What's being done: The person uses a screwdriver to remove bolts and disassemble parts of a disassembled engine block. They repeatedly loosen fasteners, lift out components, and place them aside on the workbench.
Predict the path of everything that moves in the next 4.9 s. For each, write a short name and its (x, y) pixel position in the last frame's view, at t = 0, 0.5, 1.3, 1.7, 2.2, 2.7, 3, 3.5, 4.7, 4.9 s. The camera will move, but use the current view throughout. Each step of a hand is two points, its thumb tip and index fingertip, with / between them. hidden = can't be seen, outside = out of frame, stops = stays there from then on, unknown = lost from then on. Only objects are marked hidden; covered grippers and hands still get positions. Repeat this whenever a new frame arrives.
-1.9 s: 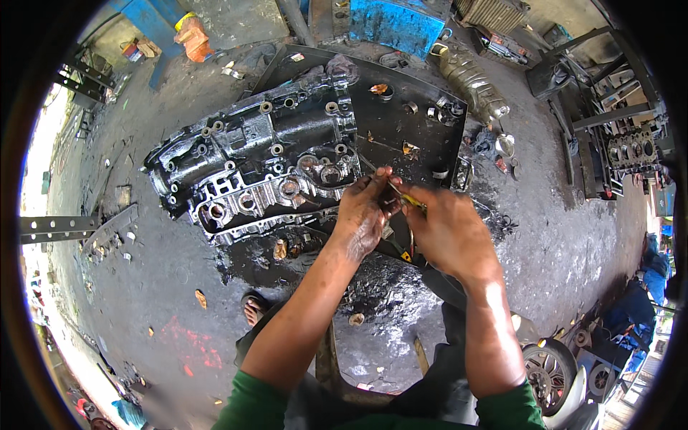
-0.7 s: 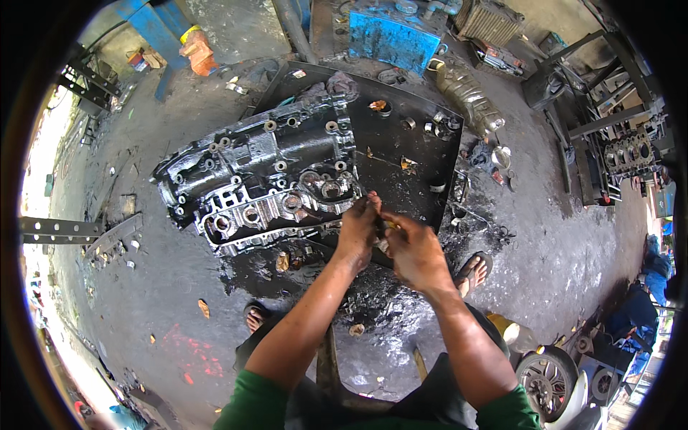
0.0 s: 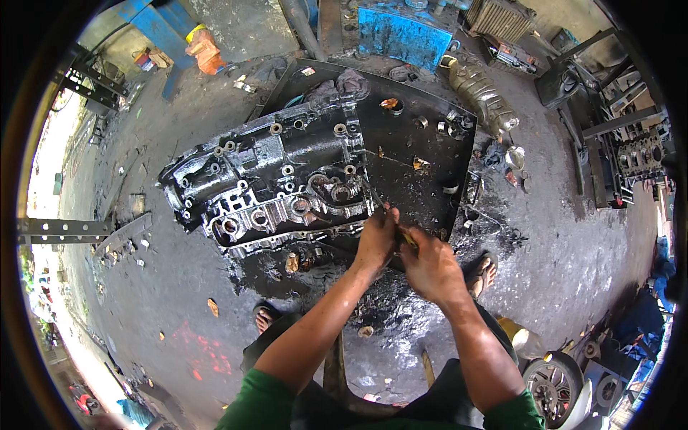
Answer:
yellow-handled screwdriver: (397, 225) (422, 219) (345, 170) (346, 143) (341, 169) (320, 170) (318, 170) (342, 158) (337, 150) (325, 150)
handful of small oily metal parts: hidden (414, 247) (348, 220) (341, 224) (331, 235) (284, 227) (255, 230) (242, 230) (249, 228) (228, 234)
left hand: (393, 207)/(395, 212) (404, 216)/(415, 213) (334, 200)/(346, 199) (328, 198)/(343, 197) (321, 209)/(335, 206) (265, 208)/(285, 202) (235, 213)/(252, 203) (220, 215)/(238, 203) (229, 212)/(245, 201) (206, 220)/(224, 207)
right hand: (407, 243)/(405, 228) (437, 250)/(433, 225) (369, 205)/(360, 182) (368, 163)/(371, 144) (350, 193)/(348, 173) (326, 210)/(330, 204) (316, 200)/(325, 184) (351, 174)/(349, 159) (340, 163)/(344, 139) (323, 175)/(334, 153)

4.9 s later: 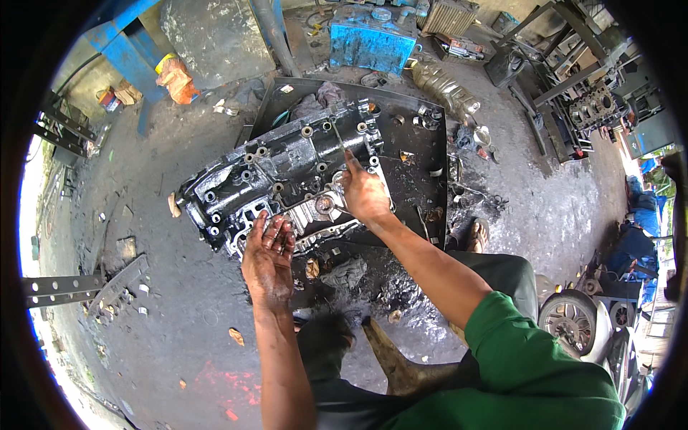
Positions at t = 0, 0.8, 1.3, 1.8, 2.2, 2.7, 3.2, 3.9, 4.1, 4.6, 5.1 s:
yellow-handled screwdriver: (344, 149) (343, 153) (361, 146) (375, 204) (343, 200) (314, 206) (317, 210) (368, 236) (379, 197) (320, 159) (266, 147)
handful of small oily metal parts: (277, 234) (285, 227) (290, 221) hidden hidden hidden hidden hidden hidden hidden hidden
left hand: (254, 224)/(265, 211) (264, 217)/(273, 205) (270, 211)/(280, 201) (357, 216)/(352, 215) (344, 194)/(357, 190) (314, 197)/(327, 194) (328, 212)/(337, 214) (358, 228)/(361, 227) (359, 215)/(365, 213) (302, 205)/(325, 194) (316, 202)/(287, 196)
right hand: (347, 171)/(350, 151) (352, 170)/(352, 156) (360, 162)/(372, 172) (387, 217)/(388, 204) (364, 211)/(353, 193) (340, 222)/(327, 210) (340, 223)/(332, 210) (371, 231)/(369, 227) (377, 196)/(377, 192) (324, 155)/(332, 148) (294, 130)/(278, 116)

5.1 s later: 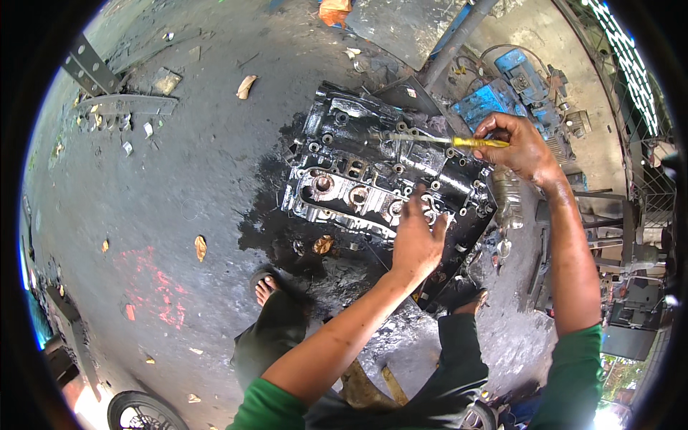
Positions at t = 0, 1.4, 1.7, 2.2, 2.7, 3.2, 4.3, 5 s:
yellow-handled screwdriver: (446, 141) (397, 77) (417, 75) (428, 85) (383, 73) (430, 96) (450, 215) hidden
paintbrush with yellow-tipped handle: hidden hidden hidden hidden hidden hidden (411, 281) (415, 201)
left hand: (440, 210)/(413, 183) (413, 274)/(414, 258) (415, 279)/(413, 263) (413, 278)/(411, 265) (412, 275)/(412, 259) (410, 277)/(412, 260) (405, 312)/(399, 294) (388, 298)/(391, 283)
right hand: (480, 156)/(477, 135) (394, 20)/(397, 34) (420, 16)/(417, 27) (408, 28)/(412, 41) (369, 15)/(375, 30) (444, 36)/(441, 52) (407, 279)/(411, 279) (426, 217)/(420, 199)

